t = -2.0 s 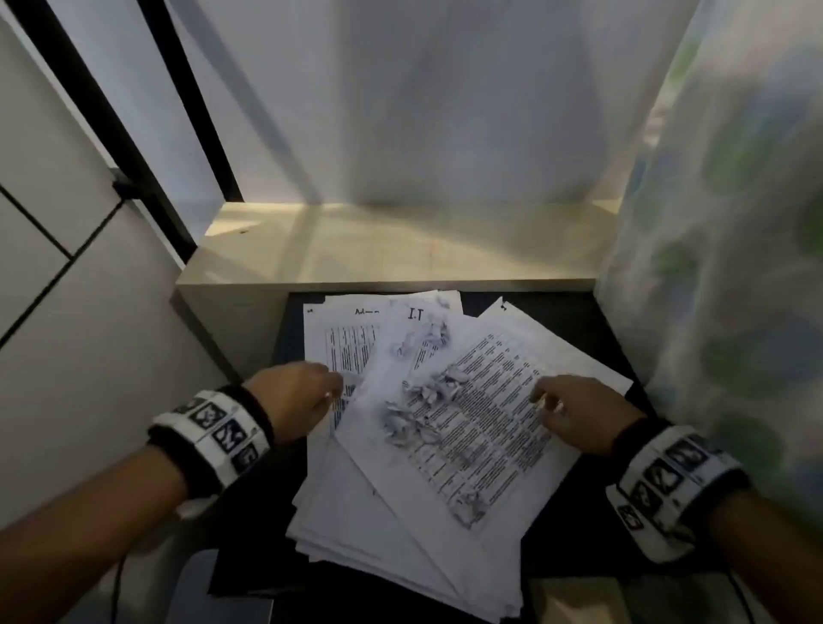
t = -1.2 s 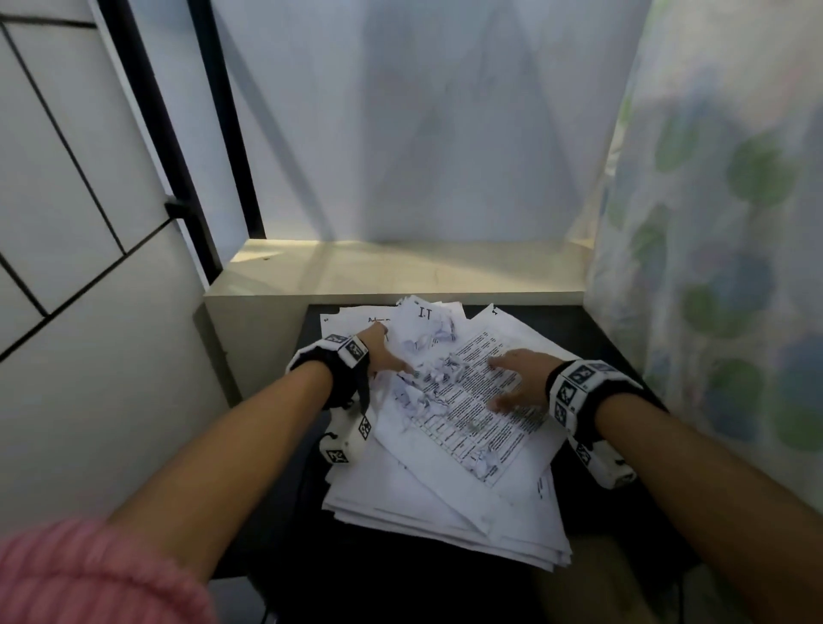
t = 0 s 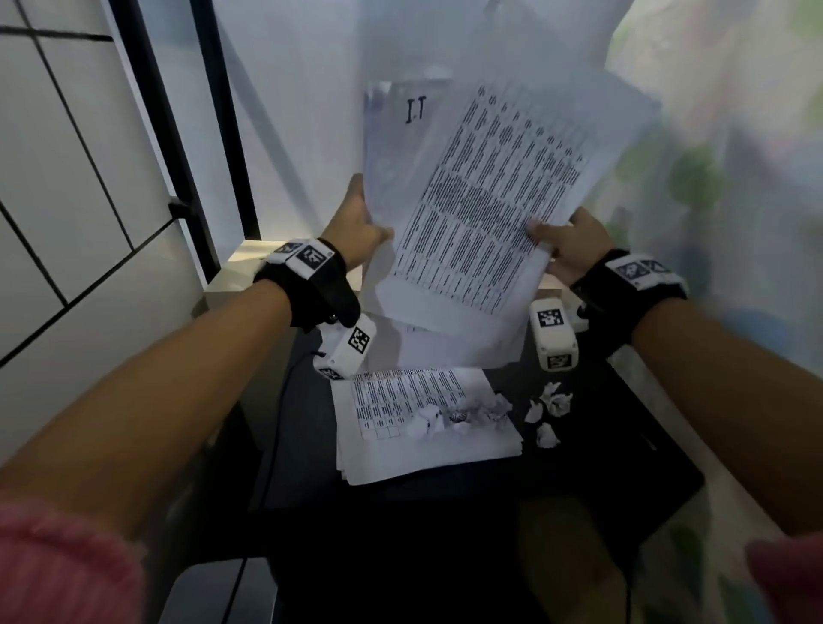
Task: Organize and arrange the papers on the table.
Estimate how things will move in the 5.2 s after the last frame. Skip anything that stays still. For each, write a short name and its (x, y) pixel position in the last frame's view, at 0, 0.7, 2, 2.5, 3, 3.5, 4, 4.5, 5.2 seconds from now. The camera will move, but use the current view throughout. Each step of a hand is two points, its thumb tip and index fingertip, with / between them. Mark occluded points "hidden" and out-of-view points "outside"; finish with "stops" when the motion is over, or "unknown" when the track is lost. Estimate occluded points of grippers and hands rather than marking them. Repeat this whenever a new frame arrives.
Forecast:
stack of printed papers: (482, 206) (449, 245) (464, 254) (487, 230) (505, 182) (497, 155) (447, 219) (443, 248) (436, 246)
left hand: (388, 230)/(384, 184) (389, 229)/(372, 204) (355, 335)/(302, 314) (368, 315)/(360, 311) (385, 214)/(388, 207) (446, 183)/(392, 166) (409, 219)/(367, 180) (388, 211)/(339, 181) (387, 202)/(346, 191)
right hand: (526, 224)/(529, 212) (499, 232)/(512, 218) (505, 265)/(510, 261) (525, 247)/(529, 246) (542, 201)/(537, 207) (524, 180)/(527, 184) (489, 220)/(501, 208) (480, 227)/(502, 220) (485, 227)/(495, 209)

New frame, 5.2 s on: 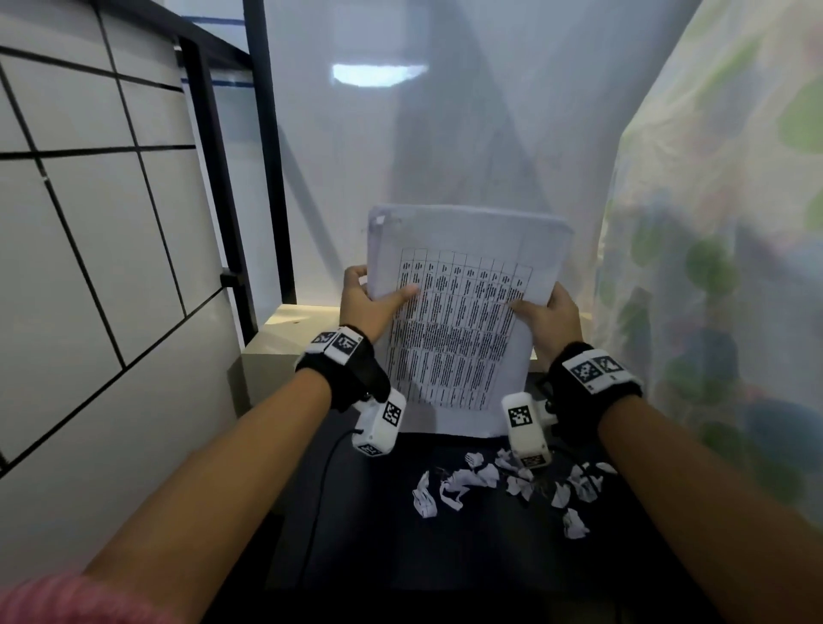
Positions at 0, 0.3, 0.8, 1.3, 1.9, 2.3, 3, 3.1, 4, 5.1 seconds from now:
stack of printed papers: (459, 322) (454, 315) (447, 332) (447, 336) (441, 325) (442, 333) (436, 310) (433, 320) (434, 333) (439, 339)
left hand: (414, 283)/(377, 271) (386, 271)/(380, 259) (380, 257)/(377, 255) (372, 232)/(381, 222) (373, 260)/(370, 243) (379, 306)/(371, 297) (366, 287)/(361, 278) (368, 300)/(358, 285) (367, 261)/(367, 262) (367, 253)/(359, 248)
right hand: (505, 306)/(515, 288) (504, 293)/(514, 273) (488, 297)/(509, 278) (485, 293)/(506, 273) (484, 298)/(500, 280) (499, 340)/(498, 319) (479, 323)/(486, 314) (477, 331)/(485, 317) (481, 291)/(494, 277) (480, 321)/(489, 305)

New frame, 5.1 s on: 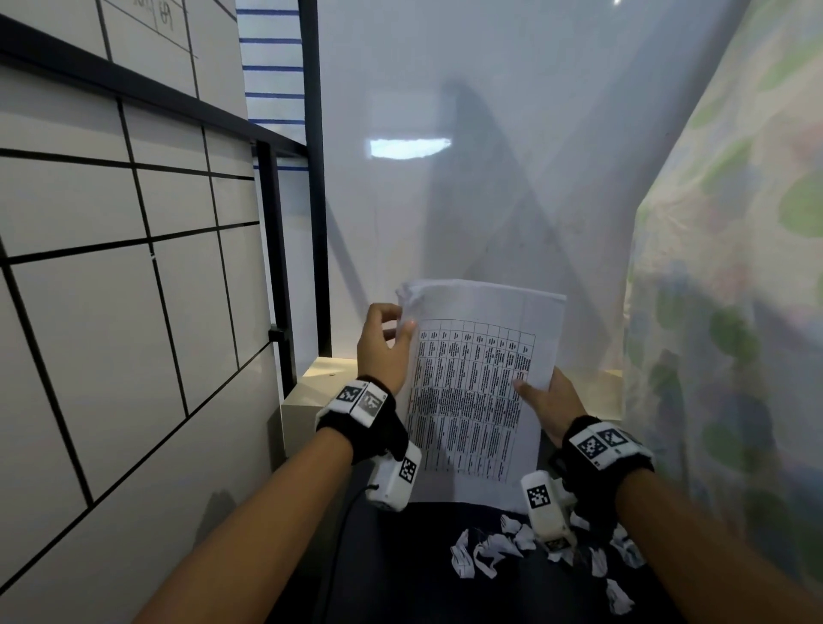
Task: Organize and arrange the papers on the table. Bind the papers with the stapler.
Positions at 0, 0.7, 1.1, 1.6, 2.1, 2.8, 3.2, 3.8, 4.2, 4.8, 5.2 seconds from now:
black stapler: hidden hidden hidden hidden hidden hidden hidden hidden (615, 311) (474, 278) (441, 328)
left hand: (408, 317)/(402, 312) (421, 298)/(406, 288) (425, 299)/(423, 289) (406, 276)/(414, 301) (414, 347)/(412, 340) (410, 354)/(402, 344) (411, 358)/(404, 348) (411, 362)/(408, 342) (411, 363)/(411, 345) (410, 367)/(414, 354) (409, 368)/(414, 353)
right hand: (512, 380)/(520, 364) (512, 381)/(519, 363) (515, 380)/(523, 362) (512, 380)/(520, 363) (511, 380)/(520, 366) (526, 391)/(528, 372) (683, 496)/(676, 482) (667, 552)/(687, 555) (578, 318)/(594, 305) (448, 281)/(461, 254) (454, 341)/(435, 305)

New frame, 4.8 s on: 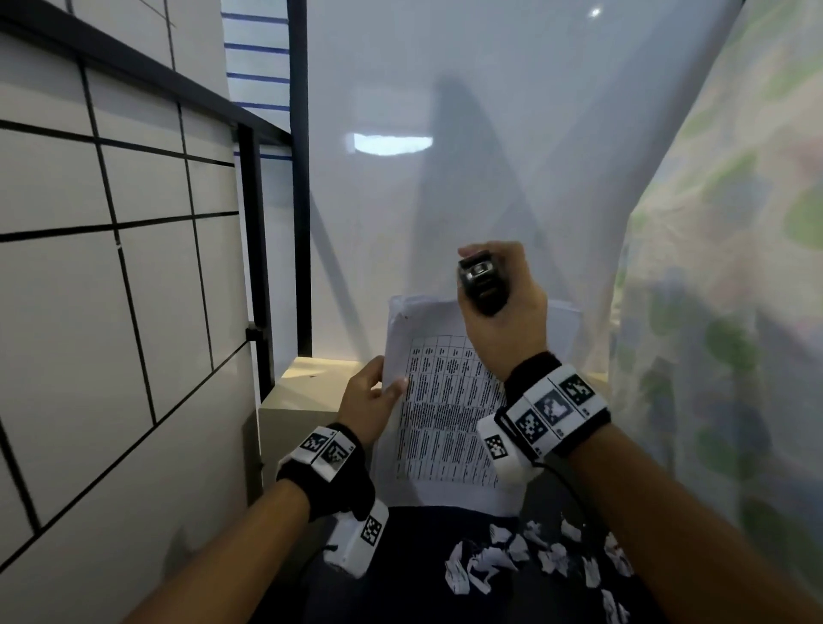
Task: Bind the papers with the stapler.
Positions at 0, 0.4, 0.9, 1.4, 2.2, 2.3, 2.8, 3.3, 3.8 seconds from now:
black stapler: (484, 282) (443, 333) (423, 346) (552, 286) (548, 382) (545, 395) (544, 412) (548, 410) (572, 255)
left hand: (405, 373)/(408, 358) (403, 373)/(408, 357) (426, 367)/(414, 360) (403, 364)/(401, 341) (403, 357)/(395, 350) (400, 371)/(392, 364) (389, 385)/(389, 367) (402, 306)/(405, 299) (402, 310)/(405, 299)
right hand: (454, 284)/(471, 255) (457, 347)/(436, 309) (435, 364)/(405, 311) (506, 301)/(538, 281) (511, 375)/(534, 379) (510, 391)/(536, 390) (511, 402)/(532, 399) (518, 397)/(534, 395) (517, 223)/(543, 239)

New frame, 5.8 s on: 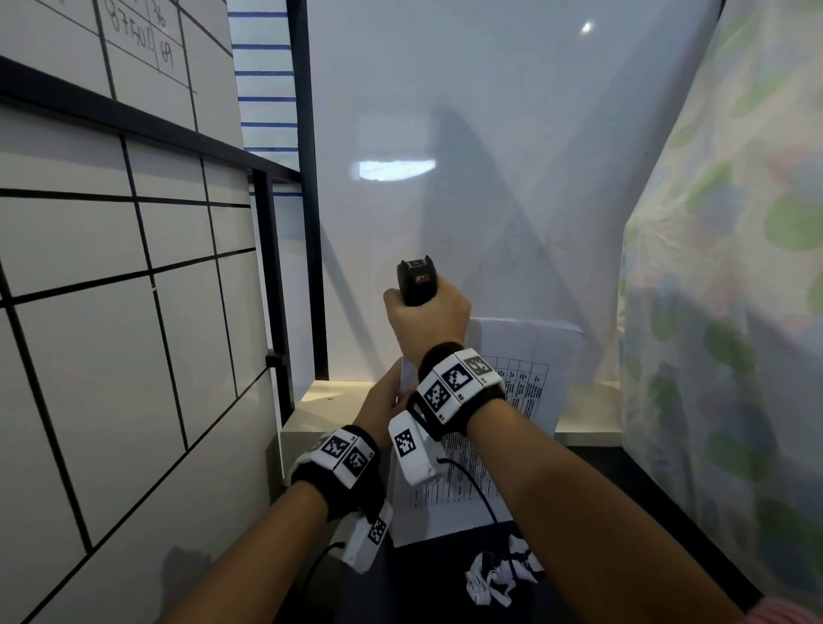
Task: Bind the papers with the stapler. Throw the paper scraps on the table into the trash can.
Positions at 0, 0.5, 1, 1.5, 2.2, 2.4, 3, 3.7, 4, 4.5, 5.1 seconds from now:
stack of printed papers: (482, 431) (478, 434) (463, 426) (470, 416) (461, 360) (452, 346) (401, 442) (448, 540) (429, 545) stops
black stapler: (417, 282) (417, 283) (594, 309) hidden hidden hidden outside outside outside hidden hidden
crumpled paper scrap: (510, 574) (510, 574) (510, 574) (510, 574) (510, 574) (510, 574) (510, 574) (510, 574) (510, 574) (560, 575) (608, 541)
left hand: (400, 374)/(402, 359) (408, 376)/(414, 363) (416, 366)/(414, 348) (421, 361)/(414, 351) (407, 290)/(399, 279) (385, 269)/(375, 266) (333, 512)/(328, 480) (395, 578)/(369, 562) (379, 594)/(356, 548) (520, 563)/(519, 542) (530, 544)/(528, 536)
right hand: (393, 284)/(407, 299) (394, 287)/(407, 302) (599, 271)/(606, 289) (690, 591)/(727, 563) (515, 444)/(558, 397) (527, 455)/(520, 440) (483, 519)/(479, 512) (516, 595)/(518, 574) (497, 601)/(501, 583) (558, 597)/(543, 558) (601, 535)/(589, 518)

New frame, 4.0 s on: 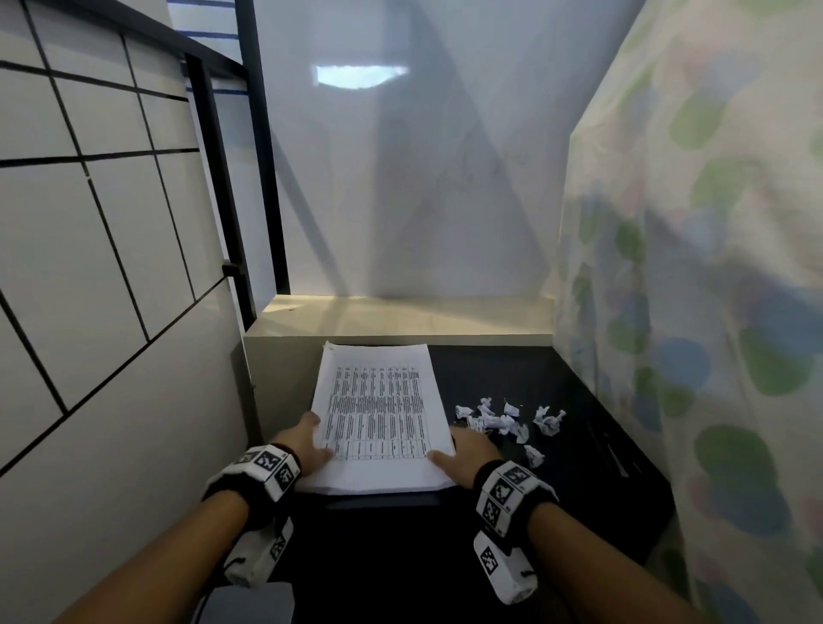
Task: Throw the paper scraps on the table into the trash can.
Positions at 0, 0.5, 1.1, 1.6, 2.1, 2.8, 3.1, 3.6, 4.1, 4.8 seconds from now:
crumpled paper scrap: (486, 422) (481, 431) (523, 407) (524, 408) (525, 409) (511, 379) (513, 386) (507, 380) stops
left hand: (333, 449)/(313, 419) (447, 421)/(450, 408) (461, 414)/(462, 410) (458, 426)/(458, 402) (470, 420)/(467, 402) (520, 429)/(526, 409) (504, 392)/(503, 388) (466, 393)/(473, 392) (465, 399)/(467, 392) (484, 460)/(476, 441)
right hand: (428, 449)/(435, 440) (476, 445)/(470, 421) (517, 403)/(511, 393) (478, 421)/(476, 411) (530, 431)/(522, 409) (536, 397)/(527, 389) (526, 417)/(518, 412) (515, 413)/(505, 397) (509, 418)/(499, 418) (548, 446)/(539, 450)

